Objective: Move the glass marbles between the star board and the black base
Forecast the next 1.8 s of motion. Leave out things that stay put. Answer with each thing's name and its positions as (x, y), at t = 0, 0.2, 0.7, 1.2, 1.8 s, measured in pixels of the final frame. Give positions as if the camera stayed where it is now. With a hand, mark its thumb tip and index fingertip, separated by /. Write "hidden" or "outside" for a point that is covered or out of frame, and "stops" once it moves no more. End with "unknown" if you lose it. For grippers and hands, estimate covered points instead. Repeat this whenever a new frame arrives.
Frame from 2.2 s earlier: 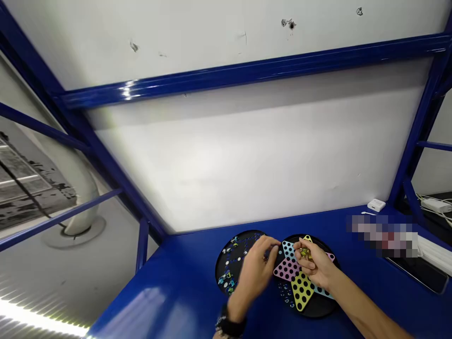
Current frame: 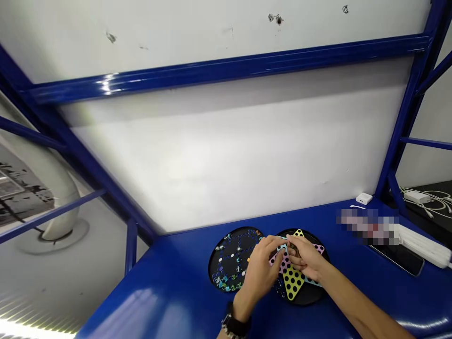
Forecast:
left hand: (282, 250)/(289, 245) (259, 266)/(262, 264) (247, 283)/(251, 286) (216, 279)/(227, 283) (227, 294)/(224, 274)

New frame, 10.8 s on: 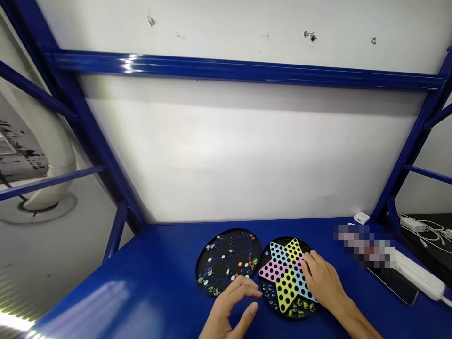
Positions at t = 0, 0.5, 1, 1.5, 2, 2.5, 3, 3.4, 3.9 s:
white-swirled glass marbles: hidden hidden hidden hidden hidden hidden hidden (287, 247) (297, 248)
left hand: (256, 305)/(258, 298) (221, 278)/(223, 274) (211, 275)/(211, 268) (205, 274)/(209, 268) (198, 273)/(207, 269) (201, 249)/(212, 242) (221, 243)/(224, 242) (275, 239)/(283, 234) (214, 275)/(222, 268)
right hand: (307, 260)/(306, 268) (317, 280)/(315, 282) (318, 274)/(321, 276) (312, 243)/(311, 244) (307, 247)/(307, 247) (308, 247)/(309, 249) (305, 237)/(305, 241) (284, 230)/(282, 238) (293, 230)/(291, 237)

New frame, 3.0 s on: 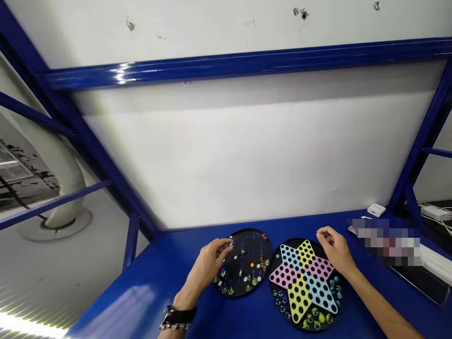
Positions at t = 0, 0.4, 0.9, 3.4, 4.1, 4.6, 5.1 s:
white-swirled glass marbles: hidden (297, 246) (307, 246) (303, 246) hidden hidden hidden
left hand: (230, 245)/(233, 243) (283, 240)/(291, 233) (225, 277)/(233, 269) (231, 237)/(231, 235) (284, 237)/(287, 228) (255, 241)/(258, 236) (240, 235)/(247, 232)
right hand: (315, 234)/(316, 237) (292, 228)/(291, 237) (302, 227)/(301, 235) (297, 234)/(294, 236) (306, 222)/(311, 235) (311, 239)/(312, 246) (312, 238)/(312, 246)

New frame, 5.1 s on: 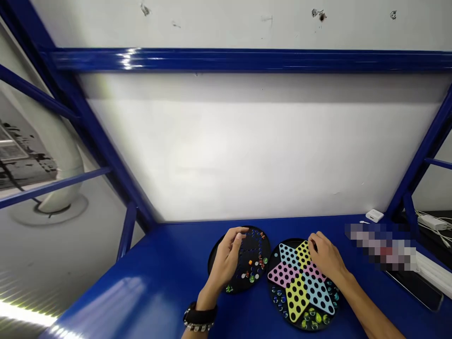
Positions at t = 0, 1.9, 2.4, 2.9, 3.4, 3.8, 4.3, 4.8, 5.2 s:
left hand: (241, 233)/(248, 231) (279, 241)/(282, 240) (258, 241)/(262, 237) (264, 237)/(263, 235) (271, 232)/(269, 234) (289, 249)/(293, 245) (236, 286)/(238, 290) (298, 251)/(302, 252) (257, 241)/(259, 242)
right hand: (311, 240)/(311, 249) (296, 228)/(287, 241) unknown

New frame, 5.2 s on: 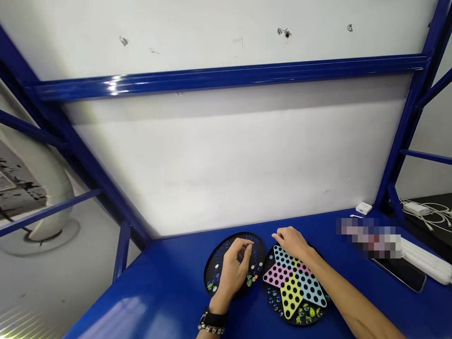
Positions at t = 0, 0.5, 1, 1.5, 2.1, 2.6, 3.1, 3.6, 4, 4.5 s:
green glass marbles: (250, 280) (250, 280) (250, 280) (250, 280) (250, 280) (248, 278) (249, 272) (270, 260) stops
left hand: (250, 244)/(253, 246) (245, 244)/(250, 248) (243, 243)/(249, 249) (242, 244)/(248, 249) (248, 264)/(251, 261) (254, 282)/(252, 283) (254, 268)/(255, 276) (238, 256)/(244, 252) (225, 266)/(228, 260) (226, 269)/(220, 286)
right hand: (271, 233)/(287, 242) (275, 239)/(284, 245) (277, 239)/(283, 245) (276, 237)/(281, 243) (298, 234)/(297, 237) (300, 236)/(300, 239) (301, 235)/(301, 239) (300, 236)/(301, 239) stops

